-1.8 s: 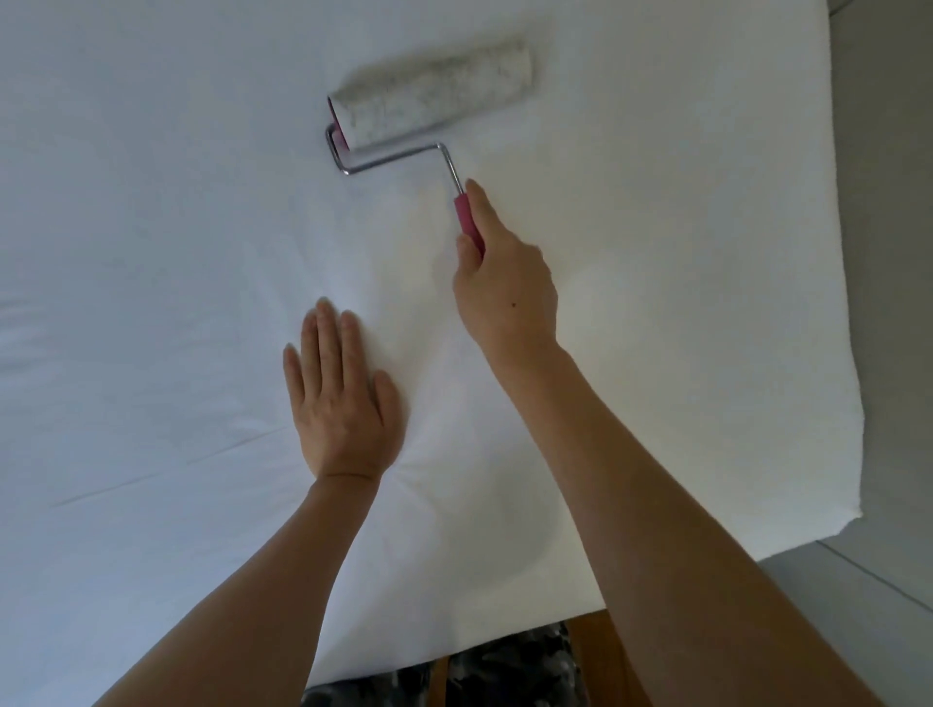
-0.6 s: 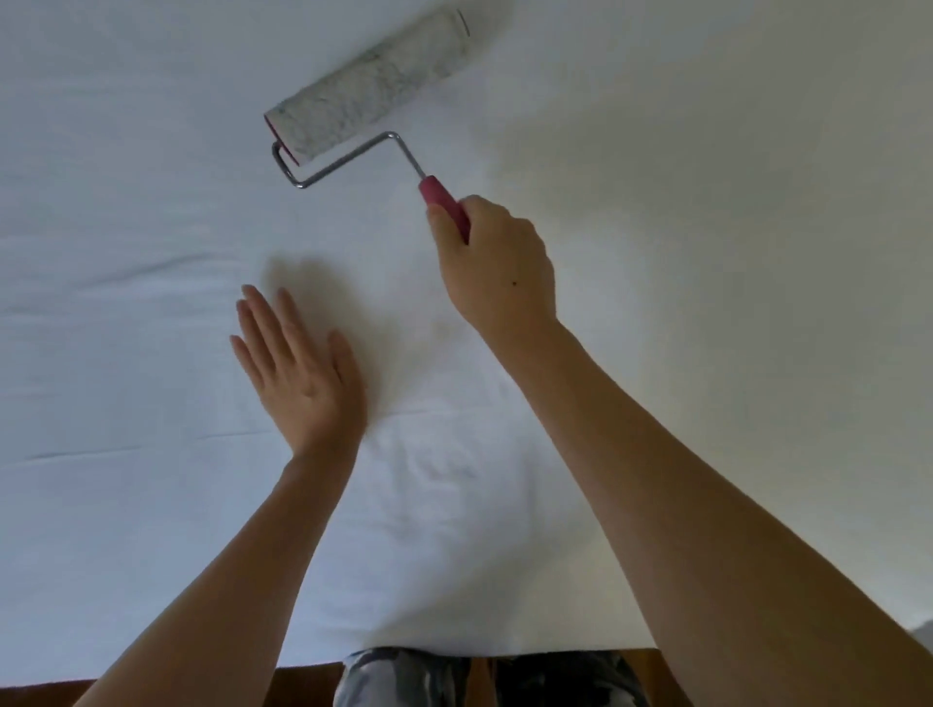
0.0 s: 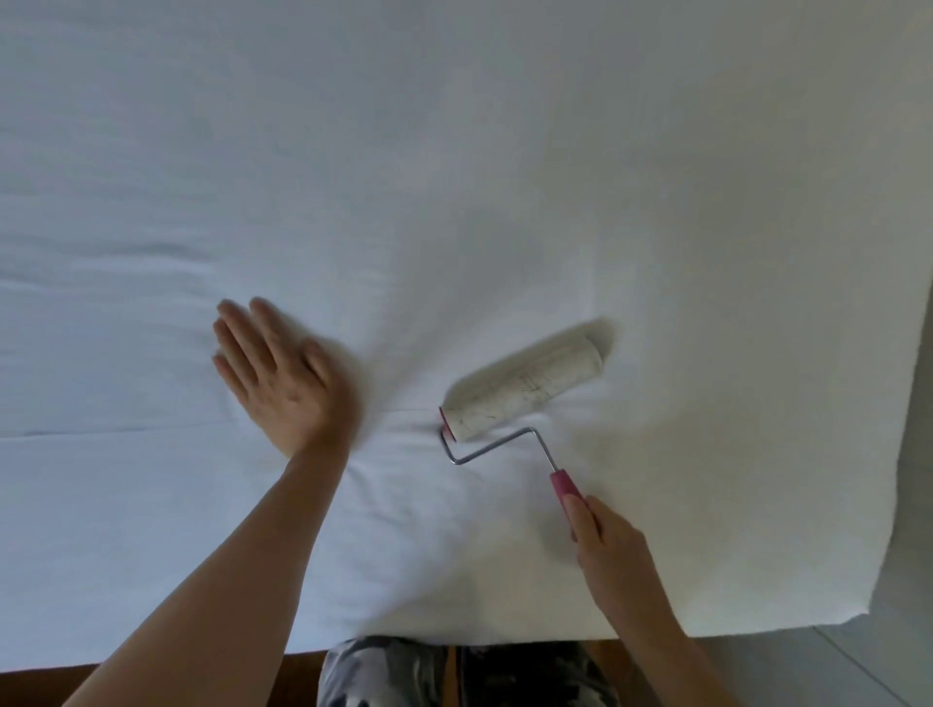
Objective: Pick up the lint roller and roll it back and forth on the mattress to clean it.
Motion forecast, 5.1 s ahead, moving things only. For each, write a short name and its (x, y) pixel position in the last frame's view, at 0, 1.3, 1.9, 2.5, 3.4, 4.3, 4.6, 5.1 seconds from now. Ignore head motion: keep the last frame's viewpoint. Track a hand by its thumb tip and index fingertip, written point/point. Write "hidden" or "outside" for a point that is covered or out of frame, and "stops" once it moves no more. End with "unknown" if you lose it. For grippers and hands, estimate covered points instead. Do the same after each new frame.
lint roller with pink handle: (522, 389) (564, 566) (576, 370) (616, 570) (322, 299) outside outside hidden
left hand: (297, 346)/(245, 307) (352, 398)/(306, 352) (462, 553)/(428, 509) (460, 549)/(431, 507) (322, 479)/(273, 435) outside outside unknown
right hand: (565, 492)/(572, 540) (607, 687)/outside (602, 446)/(605, 504) (663, 692)/outside (412, 356)/(418, 377) outside outside unknown

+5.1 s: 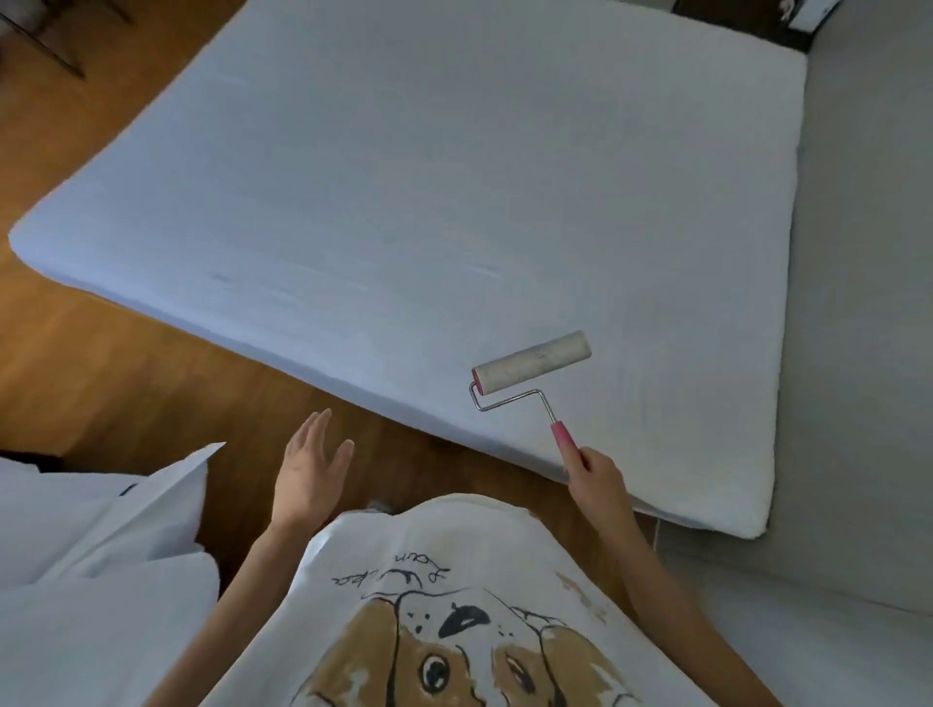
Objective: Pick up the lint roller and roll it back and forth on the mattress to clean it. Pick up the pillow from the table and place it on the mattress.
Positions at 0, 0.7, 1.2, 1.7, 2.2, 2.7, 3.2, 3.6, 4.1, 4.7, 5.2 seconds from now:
lint roller with pink handle: (532, 364) (172, 219) outside outside outside outside outside outside outside stops
left hand: (348, 438)/(325, 410) (66, 352)/(41, 346) outside outside outside outside outside outside outside outside outside
right hand: (556, 433)/(568, 477) (206, 252)/(256, 287) outside/(51, 209) outside outside outside outside outside outside outside outside

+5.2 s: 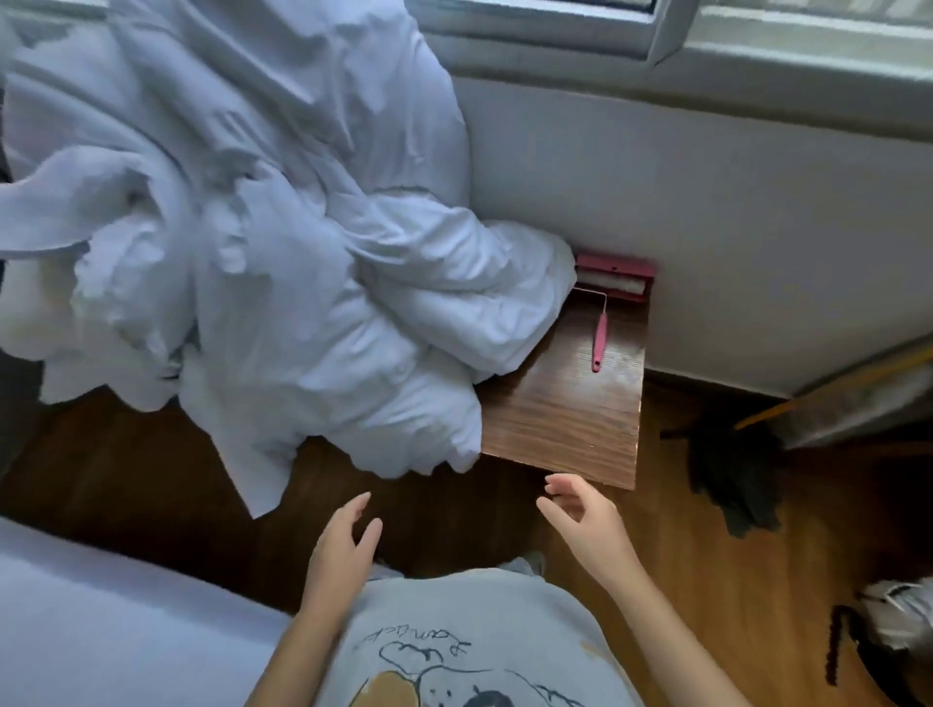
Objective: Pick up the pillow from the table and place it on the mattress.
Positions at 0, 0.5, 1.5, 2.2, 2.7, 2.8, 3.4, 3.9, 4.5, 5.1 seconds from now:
white pillow: (36, 313) (36, 313) (36, 313) (36, 313) (154, 244) (156, 249) (147, 232) (46, 108) outside (120, 291)
left hand: (374, 521)/(367, 492) (106, 530)/(111, 504) outside outside (42, 223)/(47, 228) (41, 214)/(51, 229) (45, 206)/(52, 215) outside outside outside
right hand: (538, 500)/(542, 481) (202, 488)/(220, 458) outside outside/(3, 159) (139, 196)/(189, 166) (141, 200)/(184, 164) (126, 166)/(150, 163) outside/(29, 13) outside (97, 212)/(108, 170)

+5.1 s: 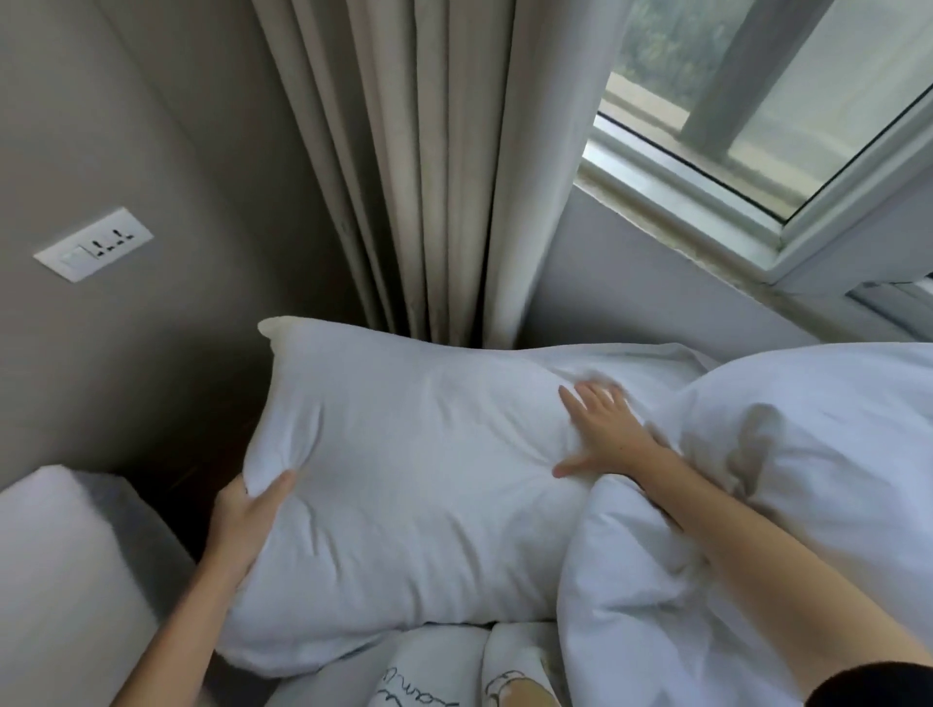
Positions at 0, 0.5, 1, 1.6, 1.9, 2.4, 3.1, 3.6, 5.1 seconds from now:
white pillow: (466, 481) (455, 474) (416, 363) (245, 460) (101, 556) outside outside outside outside
left hand: (291, 473)/(280, 469) (290, 461)/(279, 461) (131, 388)/(131, 391) outside outside outside outside outside outside
right hand: (553, 471)/(565, 393) (549, 399)/(584, 401) (483, 288)/(526, 282) (95, 409)/(122, 388) outside outside outside outside outside

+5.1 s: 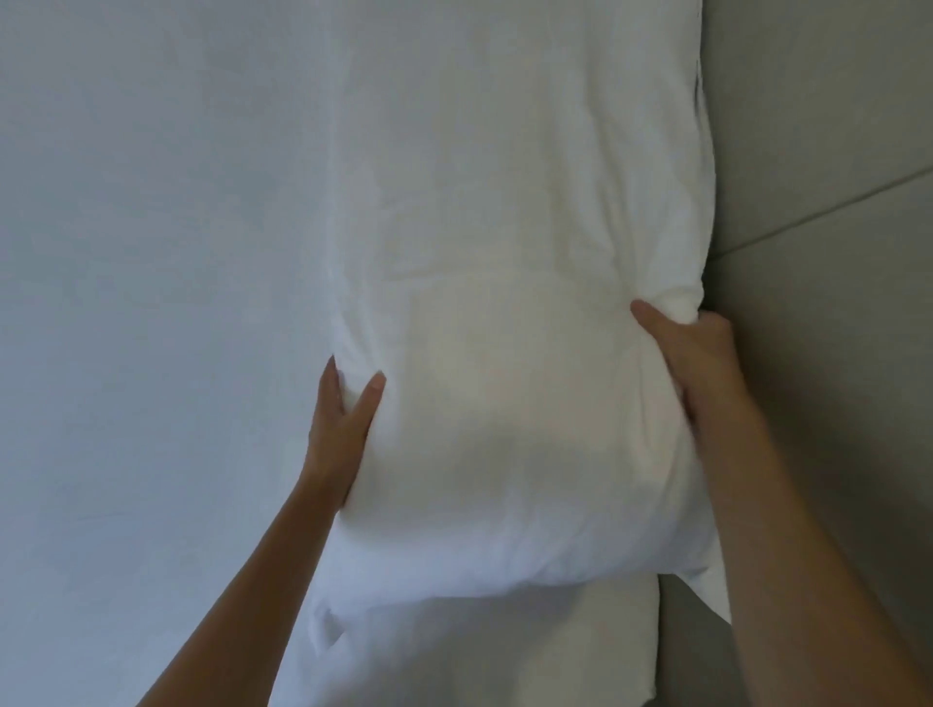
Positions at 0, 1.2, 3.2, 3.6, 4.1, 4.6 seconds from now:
white pillow: (518, 284) (557, 307) (571, 271) (569, 294) (570, 355) (604, 397)
left hand: (378, 374)/(342, 354) (376, 568)/(366, 609) (404, 188)/(370, 173) (382, 400)/(375, 427) (376, 534)/(360, 584) (348, 631)/(338, 656)
right hand: (628, 304)/(644, 317) (728, 429)/(777, 451) (713, 68)/outside (742, 297)/(792, 252) (767, 472)/(818, 426) (863, 647)/(869, 585)

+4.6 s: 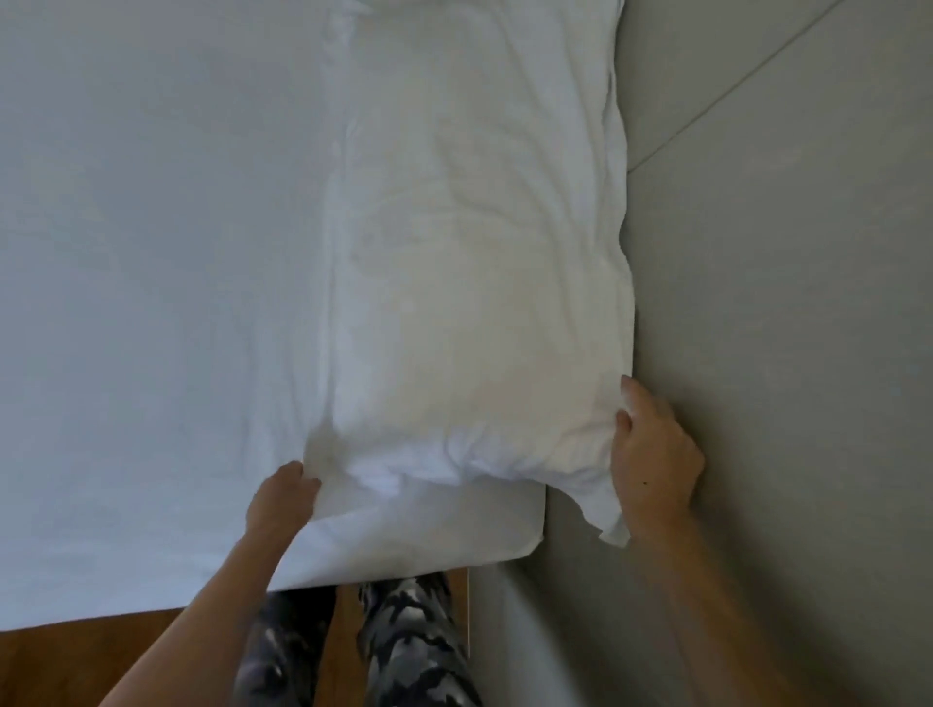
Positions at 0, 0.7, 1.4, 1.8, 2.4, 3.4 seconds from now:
white pillow: (474, 248) (514, 391) hidden hidden hidden hidden
left hand: (309, 481)/(302, 496) outside unknown
right hand: (627, 415)/(632, 382) (360, 670)/(351, 582) unknown

